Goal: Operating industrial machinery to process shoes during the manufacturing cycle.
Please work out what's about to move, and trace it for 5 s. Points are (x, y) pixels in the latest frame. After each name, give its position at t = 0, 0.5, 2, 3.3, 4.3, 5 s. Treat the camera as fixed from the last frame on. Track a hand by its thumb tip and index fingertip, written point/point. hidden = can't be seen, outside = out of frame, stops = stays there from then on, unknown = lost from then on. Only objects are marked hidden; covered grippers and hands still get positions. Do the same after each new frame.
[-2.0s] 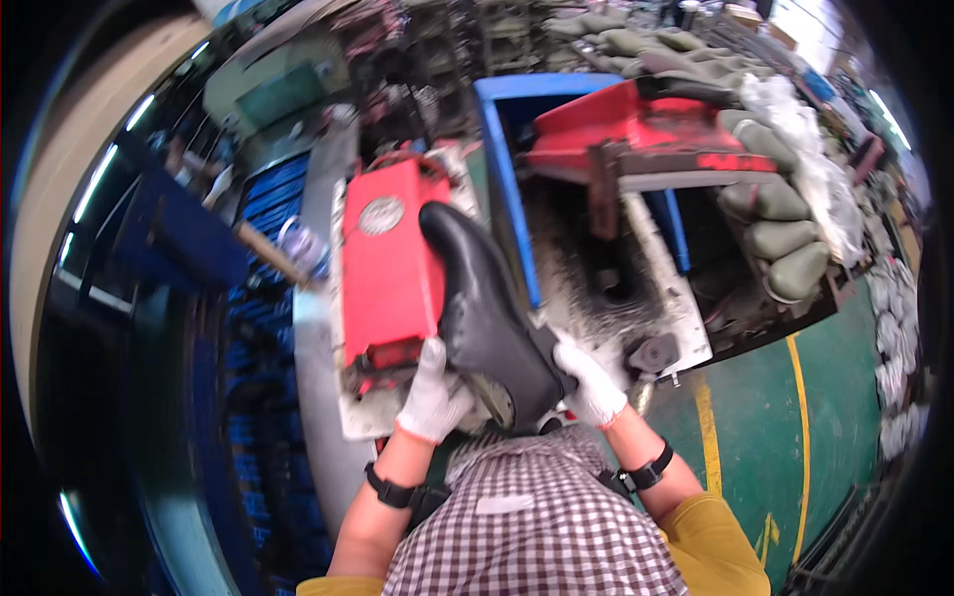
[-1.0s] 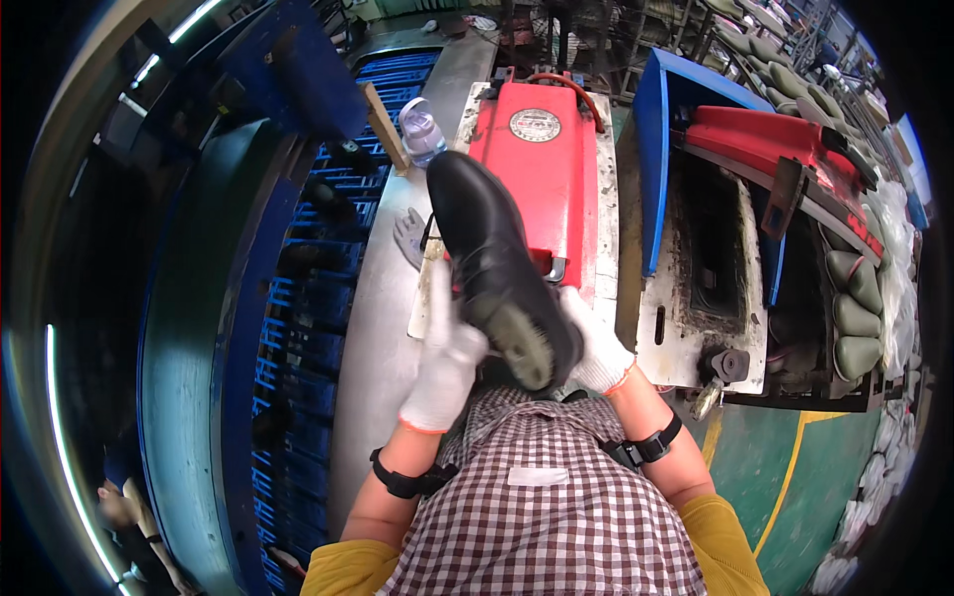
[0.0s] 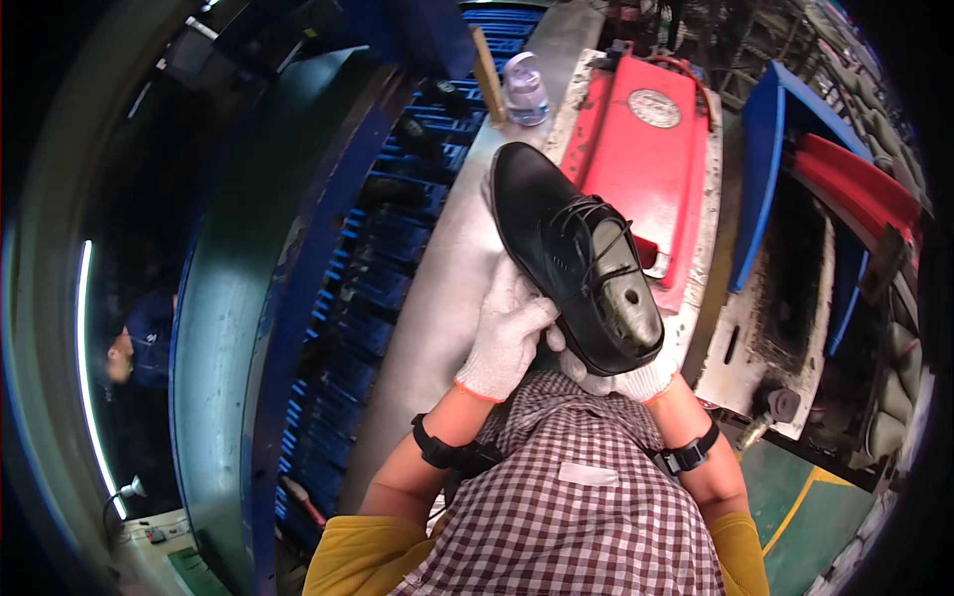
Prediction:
black leather lace-up shoe: (574, 261) (448, 303) (373, 236) hidden hidden hidden
black leather lace-up shoe: hidden hidden (322, 351) (786, 288) (794, 287) hidden
red press lid with handle: (857, 201) (857, 201) (857, 201) (857, 201) (867, 214) (836, 275)
left hand: (548, 300)/(542, 241) (422, 301)/(435, 293) (304, 349)/(314, 349) (720, 324)/(673, 221) unknown
right hand: (633, 271)/(560, 295) (521, 317)/(528, 276) (658, 327)/(663, 315) (781, 326)/(805, 294) (778, 304)/(803, 283) (771, 428)/(769, 426)

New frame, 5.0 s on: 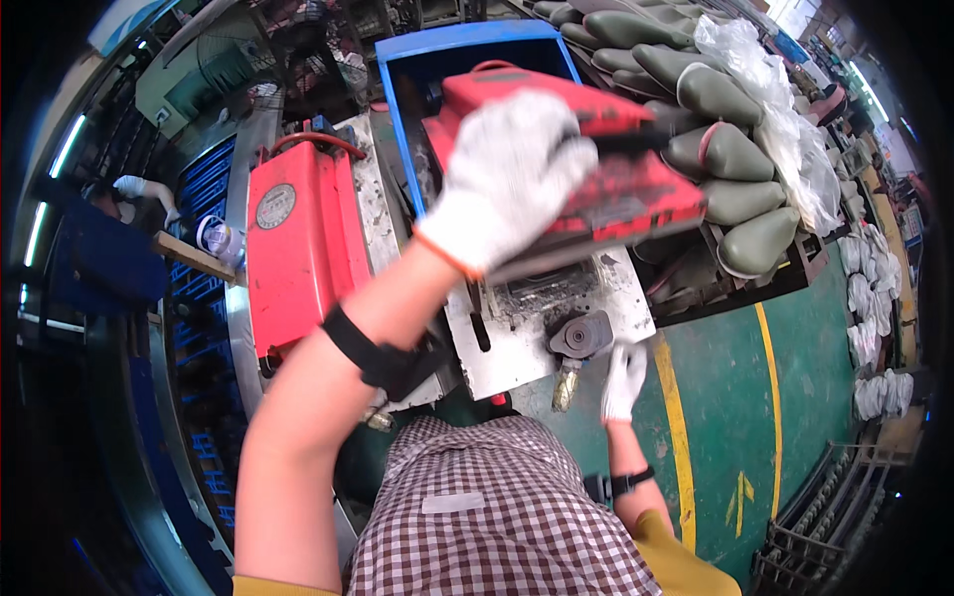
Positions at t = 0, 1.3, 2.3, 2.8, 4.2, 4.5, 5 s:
red press lid with handle: (574, 164) (501, 201) stops
metal latch lever with brass-colored handle: (566, 381) (551, 346) hidden hidden hidden hidden hidden
left hand: (582, 155)/(564, 133) (347, 354)/(336, 353) (360, 306)/(349, 315) (355, 311)/(342, 324) (369, 321)/(352, 316) (371, 328)/(355, 324) (362, 335)/(352, 326)
right hand: (618, 346)/(618, 344) (479, 370)/(476, 369) (345, 415)/(349, 412) (342, 418)/(348, 416) (359, 380)/(372, 384) (367, 375)/(375, 395) (377, 371)/(375, 394)

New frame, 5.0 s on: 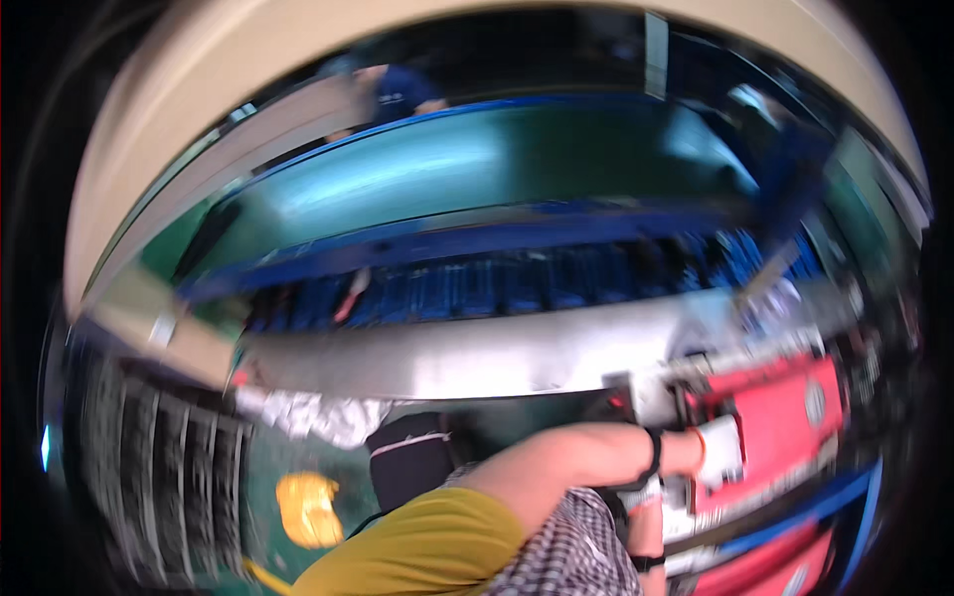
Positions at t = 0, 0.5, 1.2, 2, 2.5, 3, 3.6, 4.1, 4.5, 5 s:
black leather lace-up shoe: hidden hidden (787, 407) (769, 362) (765, 304) (633, 264) (657, 249) (657, 249) (663, 258) (659, 272)
red press lid with handle: (768, 425) (825, 408) (883, 374) (854, 373) (854, 373) hidden hidden hidden hidden hidden
left hand: (714, 484)/(720, 472) (812, 436)/(820, 421) (853, 359)/(875, 334) (675, 371)/(687, 374) (633, 333)/(637, 335) (598, 237)/(598, 246) (578, 330)/(577, 312) (582, 252)/(564, 247) (606, 242)/(605, 250) (554, 280)/(552, 279)
right hand: (652, 460)/(630, 454) (674, 472)/(665, 464) (732, 412)/(759, 422) (697, 423)/(698, 402) (685, 432)/(698, 428) (670, 459)/(684, 454) (672, 464)/(685, 458) (674, 453)/(686, 446) (673, 461)/(683, 462) (671, 461)/(681, 462)

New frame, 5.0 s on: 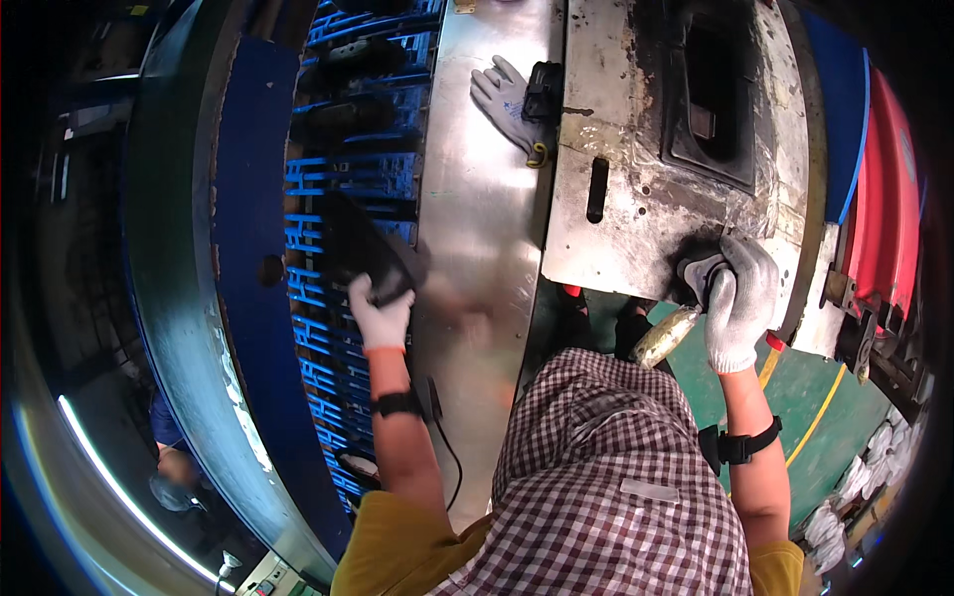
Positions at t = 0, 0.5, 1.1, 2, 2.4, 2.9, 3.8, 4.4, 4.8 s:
black leather lace-up shoe: (367, 250) (582, 351) (653, 414) (642, 381) (628, 360) (524, 359) (327, 195) stops
black leather lace-up shoe: hidden hidden hidden hidden hidden hidden hidden (333, 344) (358, 368)
left hand: (371, 278)/(371, 269) (504, 403)/(508, 309) (531, 397)/(505, 328) (617, 436)/(462, 327) (602, 412)/(493, 324) (542, 371)/(515, 311) (340, 186)/(332, 201) (304, 348)/(317, 335) (349, 380)/(352, 370)
right hand: (723, 268)/(729, 241) (601, 330)/(587, 273) (577, 350)/(553, 311) (586, 289)/(553, 283) (595, 291)/(559, 284) (557, 334)/(549, 276) (669, 289)/(661, 274) (677, 289)/(666, 277) (664, 290)/(657, 274)

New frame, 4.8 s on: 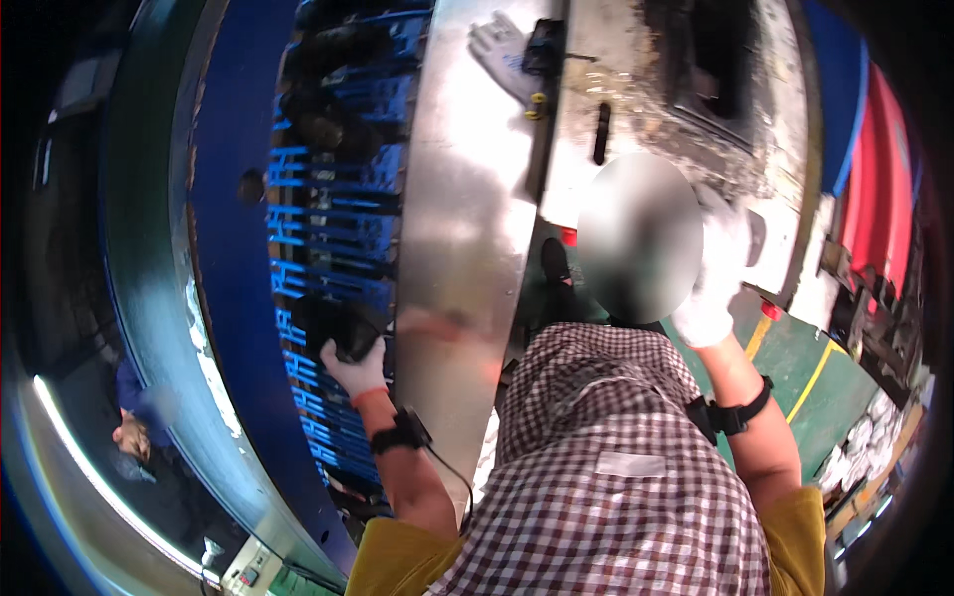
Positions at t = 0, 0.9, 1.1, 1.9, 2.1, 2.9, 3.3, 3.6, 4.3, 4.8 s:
black leather lace-up shoe: (340, 328) (732, 45) (718, 43) (730, 59) hidden hidden hidden (717, 54) (715, 58) (714, 61)
red press lid with handle: hidden hidden hidden hidden (831, 40) (730, 35) (809, 46) hidden hidden hidden
left hand: (331, 340)/(334, 331) (686, 114)/outside (768, 58)/outside unknown
right hand: (671, 238)/(664, 220) (710, 56)/(735, 24) (694, 59)/(715, 28) (772, 185)/(773, 172) (713, 298)/(707, 295) (676, 274)/(629, 263) (770, 228)/(760, 195) (697, 88)/(719, 35) (697, 79)/(710, 29) (701, 86)/(718, 35)

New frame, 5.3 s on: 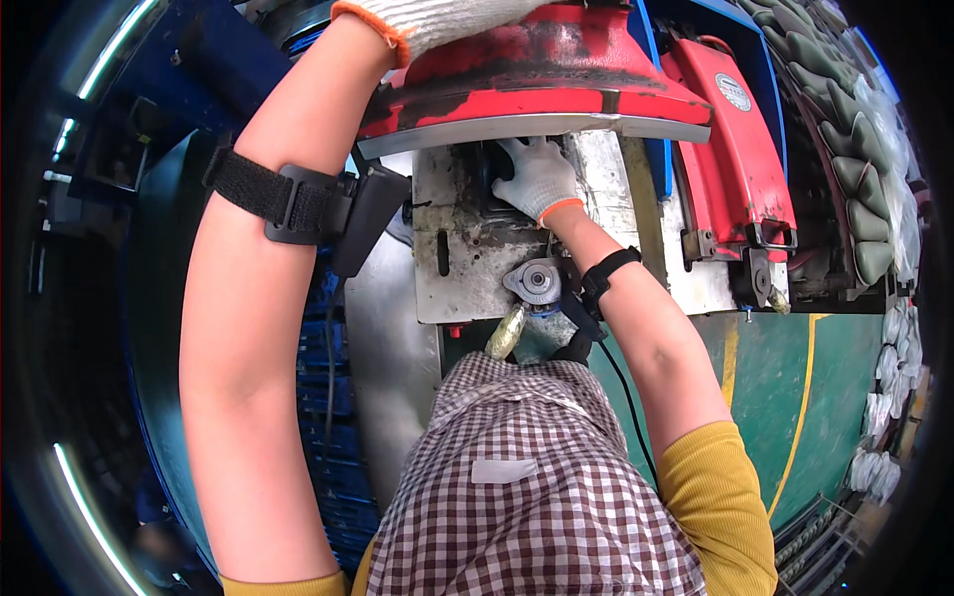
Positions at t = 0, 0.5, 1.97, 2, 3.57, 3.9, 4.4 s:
black leather lace-up shoe: hidden hidden hidden hidden (728, 187) (664, 197) (584, 229)
black leather lace-up shoe: (510, 164) (517, 196) hidden hidden hidden hidden hidden
red press lid with handle: (537, 74) (543, 111) (519, 116) stops
metal latch lever with brass-colored handle: (775, 295) (775, 295) (765, 301) (763, 301) (741, 310) stops
left hand: outside (579, 63)/(557, 58) (659, 242)/(662, 220) (677, 255)/(683, 230) (672, 167)/(668, 160) (612, 207)/(623, 186) (569, 274)/(551, 234)
right hand: (504, 183)/(505, 135) (578, 230)/(588, 212) (764, 289)/(769, 292) (761, 294)/(766, 298) (762, 223)/(723, 210) (694, 226)/(647, 226) (636, 242)/(578, 266)

